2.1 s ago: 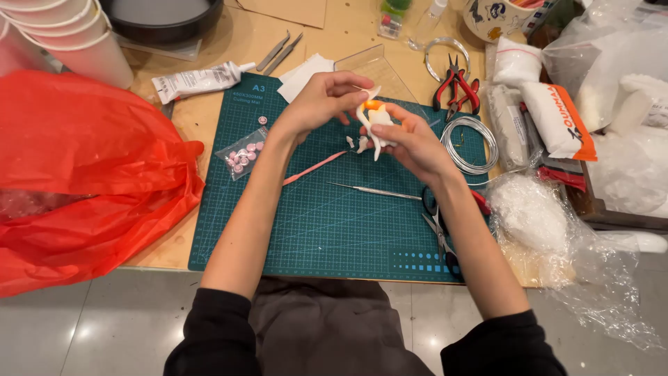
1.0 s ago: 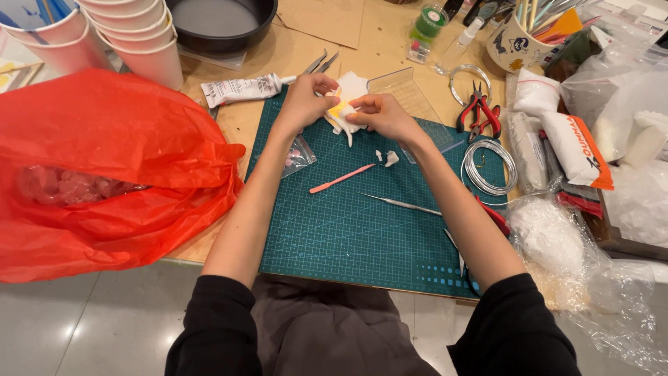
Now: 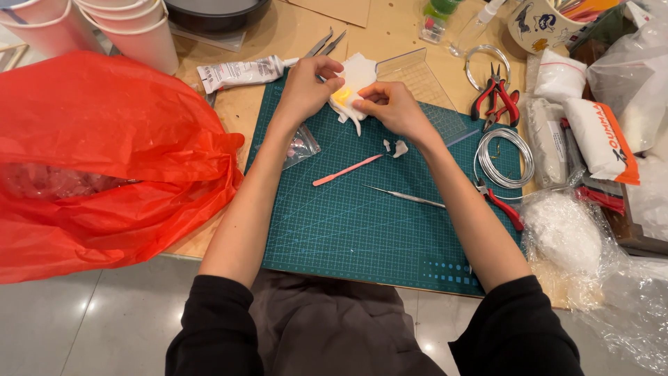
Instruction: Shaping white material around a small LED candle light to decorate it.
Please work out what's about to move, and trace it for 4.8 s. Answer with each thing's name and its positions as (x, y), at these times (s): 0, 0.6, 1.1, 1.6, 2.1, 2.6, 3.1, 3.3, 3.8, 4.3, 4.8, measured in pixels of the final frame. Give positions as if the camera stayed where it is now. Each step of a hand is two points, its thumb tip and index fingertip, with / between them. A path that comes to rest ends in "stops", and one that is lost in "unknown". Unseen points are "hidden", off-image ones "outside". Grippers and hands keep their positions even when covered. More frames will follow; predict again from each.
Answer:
LED candle figure wrapped in white material: (348, 101) (366, 111) (366, 112) (373, 112) (417, 102) (444, 100) (438, 108) (435, 108) (435, 111) (436, 110) (440, 107)
left hand: (341, 80)/(339, 68) (364, 88)/(365, 76) (366, 88)/(367, 76) (375, 88)/(379, 72) (403, 83)/(413, 67) (421, 117)/(421, 104) (413, 118)/(415, 108) (412, 118)/(414, 108) (412, 119)/(415, 111) (413, 120)/(416, 111) (411, 118)/(410, 115)
right hand: (356, 105)/(356, 101) (376, 117)/(377, 100) (373, 119)/(373, 103) (367, 123)/(371, 113) (404, 117)/(405, 96) (429, 116)/(436, 96) (426, 126)/(428, 100) (425, 126)/(425, 99) (424, 127)/(423, 101) (425, 126)/(425, 102) (430, 121)/(430, 97)

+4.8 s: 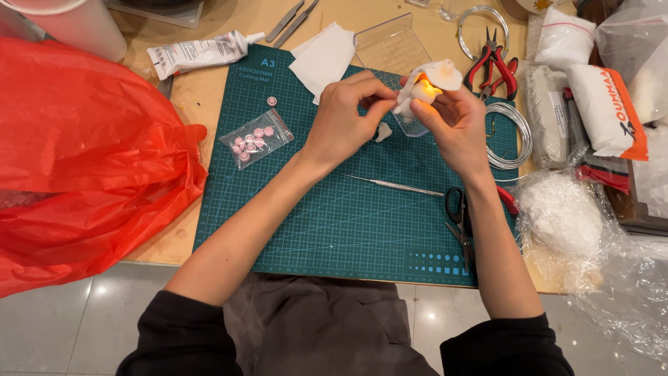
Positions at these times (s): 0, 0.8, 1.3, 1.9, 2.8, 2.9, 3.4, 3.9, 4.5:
LED candle figure wrapped in white material: (426, 88) (425, 89) (423, 94) (425, 96) (428, 94) (429, 94) (434, 92) (423, 99) (401, 108)
left hand: (394, 102)/(393, 99) (399, 103)/(394, 100) (400, 104)/(398, 95) (400, 105)/(402, 98) (396, 100)/(402, 95) (399, 102)/(403, 94) (402, 107)/(405, 95) (398, 96)/(402, 84) (403, 93)/(411, 62)
right hand: (415, 104)/(415, 76) (412, 109)/(413, 79) (405, 119)/(411, 85) (406, 122)/(414, 78) (410, 118)/(416, 80) (413, 116)/(418, 80) (418, 114)/(426, 78) (408, 124)/(425, 63) (391, 131)/(409, 65)

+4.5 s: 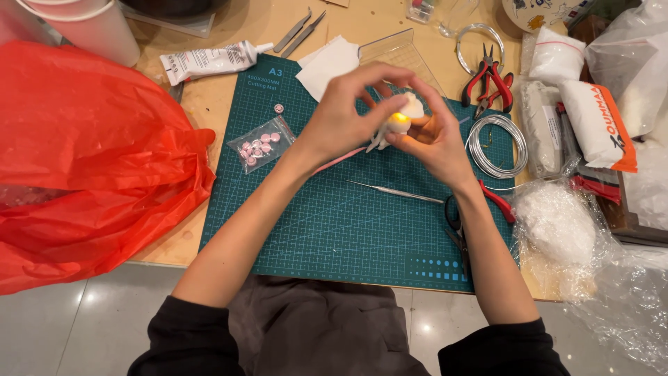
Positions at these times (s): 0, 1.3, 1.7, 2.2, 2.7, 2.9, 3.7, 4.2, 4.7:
LED candle figure wrapped in white material: (401, 118) (431, 106) (427, 111) (428, 111) (424, 114) (421, 114) (416, 96) stops
left hand: (403, 103)/(411, 75) (397, 121)/(400, 116) (392, 120)/(392, 115) (394, 124)/(392, 121) (400, 116)/(406, 106) (399, 115)/(405, 107) (398, 109)/(401, 99) (399, 106)/(402, 101) (395, 102)/(403, 87)
right hand: (391, 139)/(408, 78) (413, 112)/(439, 62) (409, 116)/(433, 64) (411, 116)/(435, 63) (413, 119)/(434, 64) (410, 122)/(433, 64) (415, 115)/(414, 90) (416, 118)/(418, 94) (413, 123)/(413, 96)

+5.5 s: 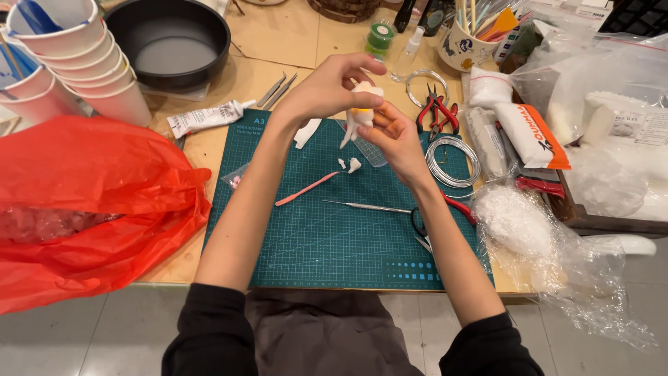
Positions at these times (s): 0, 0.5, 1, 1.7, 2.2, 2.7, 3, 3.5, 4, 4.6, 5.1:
LED candle figure wrapped in white material: (361, 112) (366, 99) (376, 101) (370, 106) (370, 110) (357, 122) (331, 134) (330, 132) (343, 136) stops
thin silver wire coil with yellow ties: (426, 90) (426, 90) (426, 90) (426, 90) (426, 90) (426, 90) (426, 90) (426, 90) (426, 90) (437, 76) (458, 74)
left hand: (377, 103)/(384, 70) (380, 105)/(380, 71) (353, 78)/(357, 62) (352, 116)/(355, 107) (352, 118)/(357, 108) (344, 126)/(344, 119) (318, 129)/(318, 128) (317, 128)/(315, 129) (405, 77)/(412, 74) (428, 96)/(447, 82) (480, 30)/(471, 30)
right hand: (360, 129)/(359, 101) (354, 122)/(357, 102) (365, 121)/(370, 95) (366, 129)/(366, 105) (362, 130)/(363, 106) (348, 137)/(350, 116) (323, 139)/(328, 135) (333, 137)/(346, 127) (498, 113)/(492, 105) (476, 98)/(469, 86) (495, 75)/(479, 73)

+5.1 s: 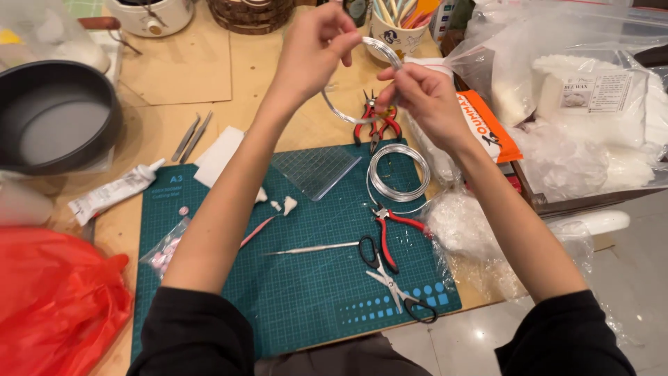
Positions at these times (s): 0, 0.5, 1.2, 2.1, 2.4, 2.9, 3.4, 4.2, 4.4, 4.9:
LED candle figure wrapped in white material: (260, 194) (260, 194) (260, 194) (228, 190) (223, 178) (244, 193) (260, 217) (241, 202) (229, 205) (224, 212)
thin silver wire coil with yellow ties: (361, 80) (309, 133) (366, 133) (346, 132) stops
left hand: (358, 35)/(350, 37) (267, 104)/(268, 95) (231, 167)/(221, 165) (224, 175)/(225, 160) (226, 163)/(223, 145) (254, 194)/(244, 170) (261, 217)/(262, 193) (249, 186)/(242, 163) (253, 205)/(235, 179) (246, 210)/(243, 174)
right hand: (393, 80)/(378, 78) (352, 116)/(331, 119) (389, 115)/(390, 108) (238, 193)/(256, 177) (242, 175)/(248, 151) (269, 188)/(283, 158) (287, 207)/(310, 185) (266, 198)/(276, 176) (258, 202)/(264, 179) (247, 212)/(250, 190)

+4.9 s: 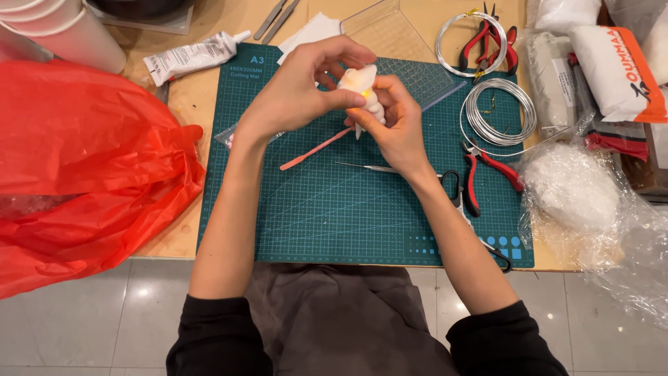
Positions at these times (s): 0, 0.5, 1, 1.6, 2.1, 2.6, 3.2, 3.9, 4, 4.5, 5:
LED candle figure wrapped in white material: (363, 94) (373, 87) (381, 90) (385, 88) (388, 89) (391, 85) stops
left hand: (362, 105)/(370, 61) (382, 95)/(364, 58) (378, 80)/(380, 58) (375, 65)/(379, 51) (375, 67)/(379, 54) (369, 58)/(377, 50) (371, 63)/(375, 60) (371, 64)/(375, 59) (372, 66)/(375, 60) stops
right hand: (353, 110)/(361, 86) (358, 107)/(371, 75) (364, 105)/(379, 76) (370, 102)/(378, 80) (373, 102)/(381, 80) (375, 99)/(385, 75) (378, 100)/(391, 66) (379, 101)/(394, 66) stops

